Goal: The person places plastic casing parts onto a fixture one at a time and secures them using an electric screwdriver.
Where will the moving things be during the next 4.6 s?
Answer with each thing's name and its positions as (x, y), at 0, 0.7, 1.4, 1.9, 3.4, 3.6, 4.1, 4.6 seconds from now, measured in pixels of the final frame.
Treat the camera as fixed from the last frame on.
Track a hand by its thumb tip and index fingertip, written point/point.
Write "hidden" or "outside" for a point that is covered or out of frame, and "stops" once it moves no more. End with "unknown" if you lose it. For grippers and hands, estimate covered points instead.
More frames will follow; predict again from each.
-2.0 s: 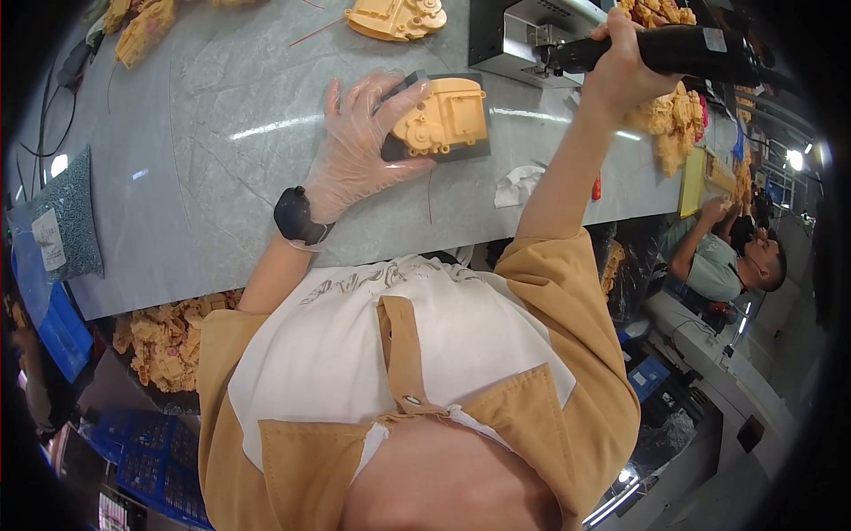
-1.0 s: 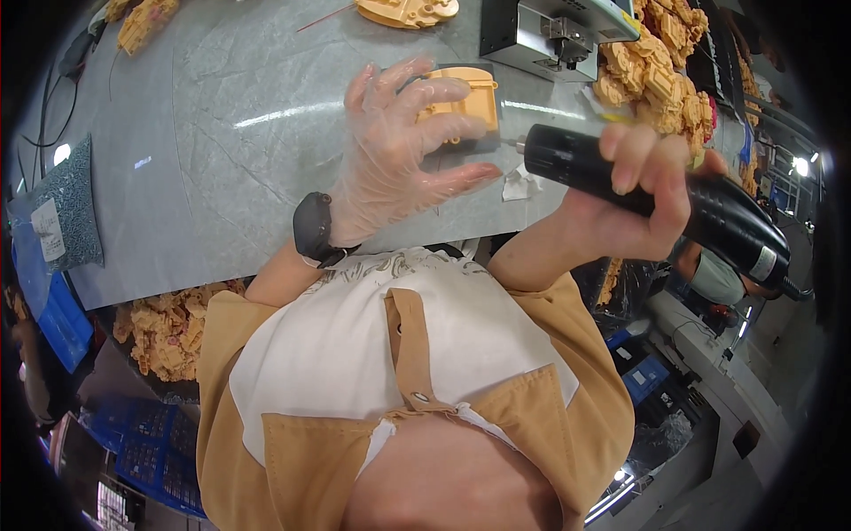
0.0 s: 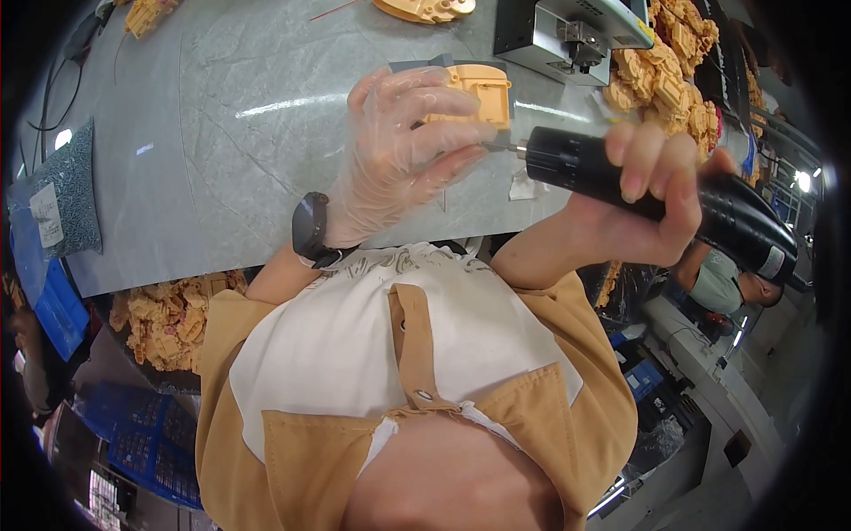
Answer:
black electric screwdriver: (661, 190) (634, 101) (602, 58) (606, 39) (652, 212) (643, 200) (638, 196) (632, 200)
left hand: (468, 155)/(480, 138) (445, 138)/(426, 65) (431, 122)/(425, 76) (436, 126)/(438, 79) (474, 183)/(470, 152) (464, 172)/(459, 154) (456, 175)/(464, 153) (453, 170)/(461, 105)
right hand: (688, 195)/(743, 151) (572, 47)/(648, 27) (516, 4)/outside (488, 5)/outside (663, 204)/(719, 171) (653, 196)/(715, 148) (656, 192)/(711, 139) (611, 175)/(676, 128)

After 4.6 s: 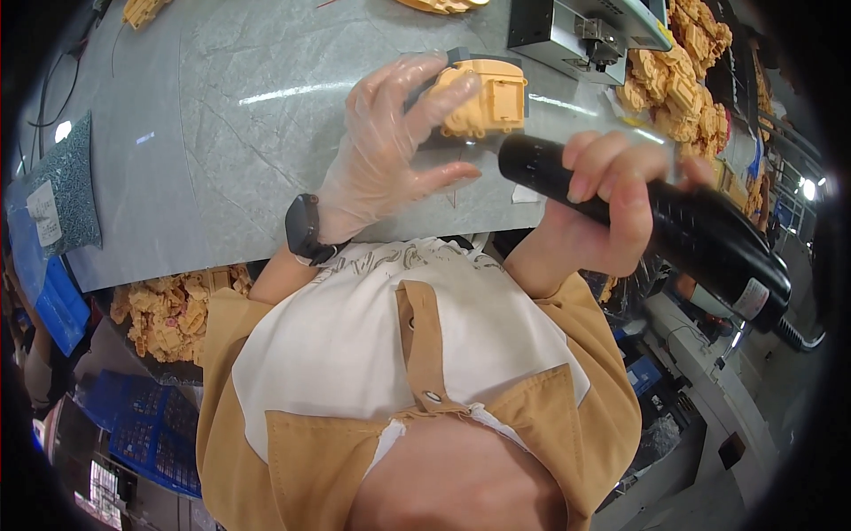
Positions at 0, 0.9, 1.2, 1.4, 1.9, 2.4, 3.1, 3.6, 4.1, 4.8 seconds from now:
black electric screwdriver: (652, 212) (613, 171) (608, 167) (608, 158) (703, 91) (667, 191) (657, 179) (656, 168) (652, 163) (647, 162)
left hand: (465, 166)/(476, 101) (456, 152)/(469, 82) (451, 150)/(473, 84) (455, 149)/(467, 84) stops
right hand: (633, 187)/(698, 142) (522, 118)/(602, 94) (508, 114)/(580, 101) (504, 109)/(582, 84) (670, 42)/(712, 51) (627, 142)/(691, 127) (620, 130)/(675, 120) (614, 123)/(673, 111) (604, 114)/(664, 106) (562, 103)/(633, 98)

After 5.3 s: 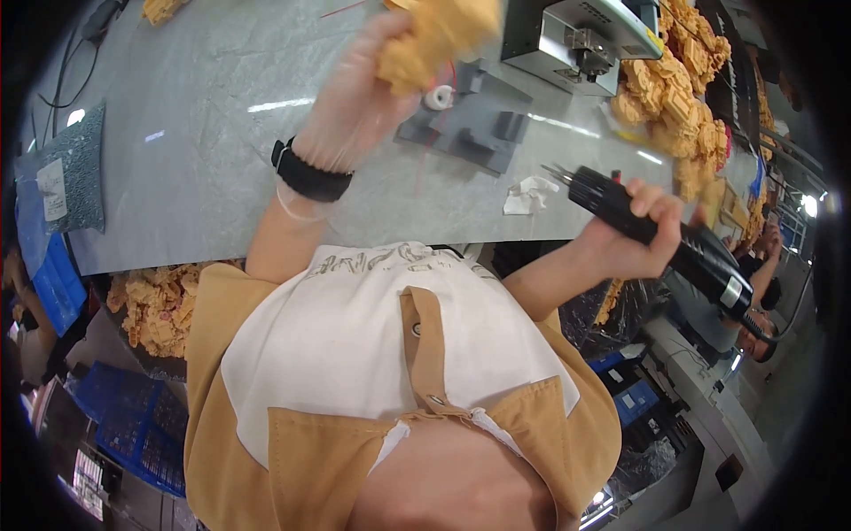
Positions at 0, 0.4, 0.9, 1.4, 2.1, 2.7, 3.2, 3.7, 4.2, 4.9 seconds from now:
black electric screwdriver: (661, 235) (644, 193) (641, 181) (642, 234) (640, 242) (648, 246) (648, 239) (710, 168) (680, 186) (666, 163)
orange plastic casing: (436, 37) (323, 69) hidden hidden hidden hidden hidden hidden hidden hidden
orange plastic casing: (162, 8) (162, 8) (162, 8) (212, 33) (309, 108) (488, 129) (494, 130) (471, 126) (469, 113) (474, 118)
left hand: (421, 24)/(448, 19) (276, 84)/(331, 61) (113, 273)/(103, 231) (214, 50)/(195, 20) (293, 126)/(276, 75) (515, 106)/(543, 88) (472, 152)/(545, 116) (471, 167)/(503, 98) (451, 155)/(454, 80) (457, 160)/(459, 86)
right hand: (671, 216)/(701, 202) (653, 169)/(673, 147) (629, 154)/(654, 131) (633, 206)/(658, 196) (624, 212)/(646, 208) (644, 219)/(669, 204) (639, 211)/(663, 197) (701, 120)/(733, 133) (657, 138)/(706, 137) (636, 111)/(679, 113)

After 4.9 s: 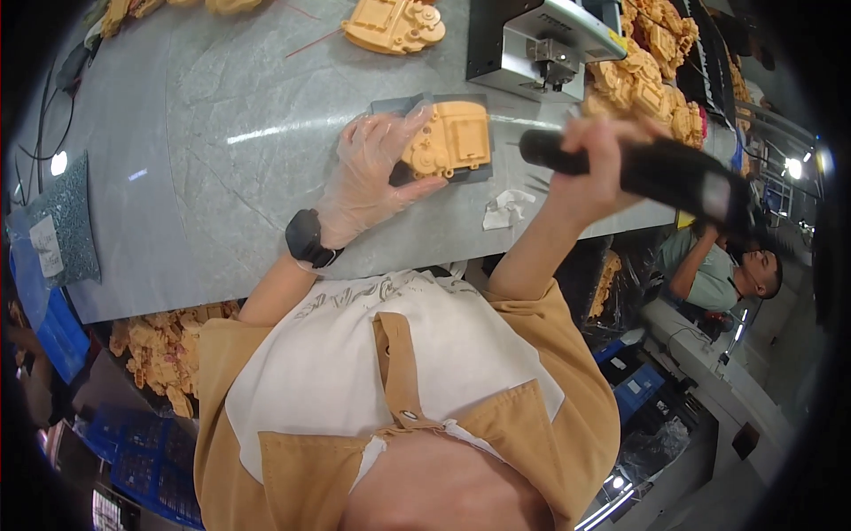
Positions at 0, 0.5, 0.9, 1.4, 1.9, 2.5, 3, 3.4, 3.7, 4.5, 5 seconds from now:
black electric screwdriver: (638, 167) (668, 95) (659, 67) (667, 79) (649, 225) (610, 193) (607, 181) (665, 92) (623, 208) (571, 201) (562, 209)
left hand: (432, 184)/(427, 112) (438, 187)/(431, 114) (451, 164)/(440, 84) (502, 86)/(478, 48) (416, 194)/(404, 110) (429, 185)/(434, 111) (426, 183)/(431, 112) (424, 189)/(433, 118) (430, 190)/(432, 112) (425, 183)/(430, 113) (425, 183)/(432, 114)
right hand: (603, 120)/(648, 113) (627, 46)/(646, 59) (629, 27)/(634, 43) (631, 38)/(662, 45) (614, 175)/(669, 166) (540, 142)/(602, 135) (543, 134)/(605, 124) (627, 46)/(660, 54) (595, 173)/(657, 145) (487, 153)/(571, 133) (454, 156)/(524, 133)

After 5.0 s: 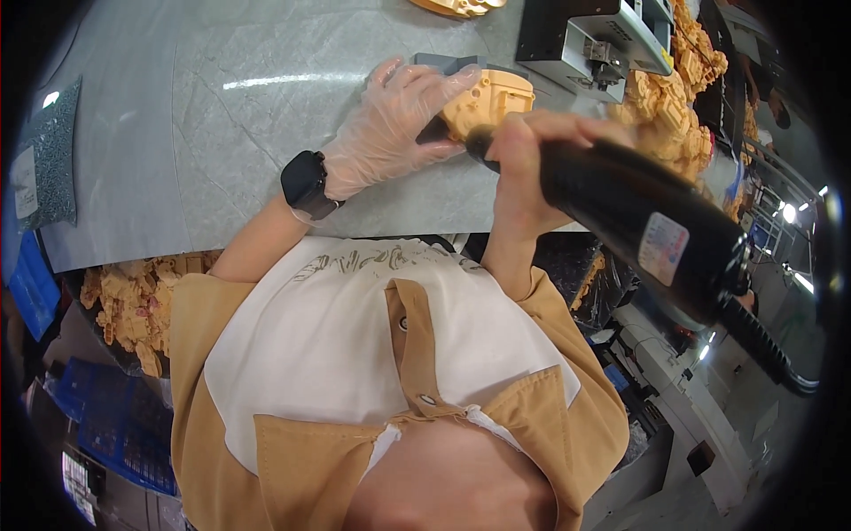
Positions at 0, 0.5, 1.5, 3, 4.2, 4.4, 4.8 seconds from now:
black electric screwdriver: (612, 194) (615, 163) (684, 159) (643, 94) (651, 174) (645, 180) (646, 236)
orange plastic casing: (457, 5) (457, 5) (457, 5) (457, 5) (457, 5) (457, 5) outside
left hand: (450, 146)/(476, 77) (453, 140)/(476, 73) (450, 147)/(473, 76) (453, 148)/(465, 69) (112, 325)/(112, 277) (413, 13)/outside (441, 38)/(493, 0)
right hand: (510, 121)/(591, 115) (546, 106)/(586, 97) (662, 121)/(693, 108) (581, 46)/(630, 40) (652, 150)/(667, 140) (642, 155)/(666, 137) (650, 216)/(666, 208)

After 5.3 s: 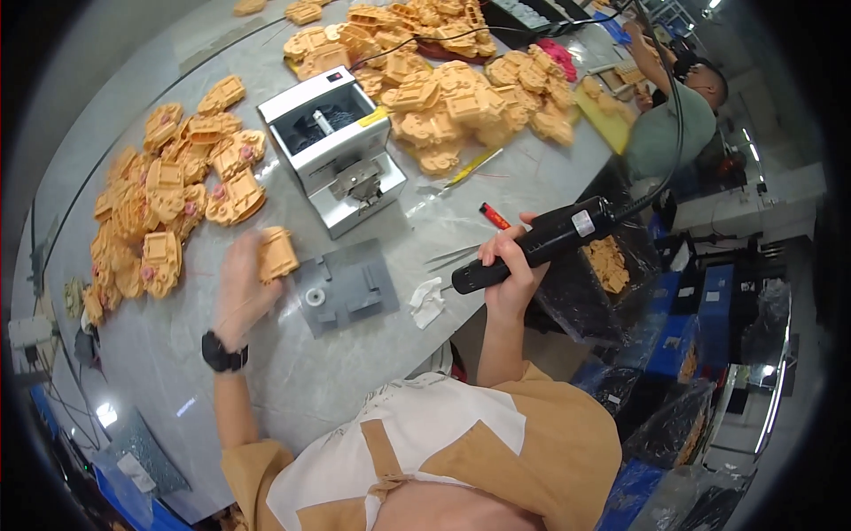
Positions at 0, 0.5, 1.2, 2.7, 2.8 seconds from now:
black electric screwdriver: (535, 246) (542, 246) (490, 201) (354, 254) (356, 256)
orange plastic casing: (275, 254) (350, 280) (318, 296) (330, 276) (332, 275)
left hand: (271, 281)/(264, 236) (353, 312)/(347, 248) (334, 325)/(288, 271) (332, 323)/(283, 287) (333, 323)/(284, 286)
right hand: (501, 237)/(522, 215) (514, 236)/(534, 211) (450, 188)/(484, 147) (303, 272)/(319, 230) (306, 272)/(322, 233)

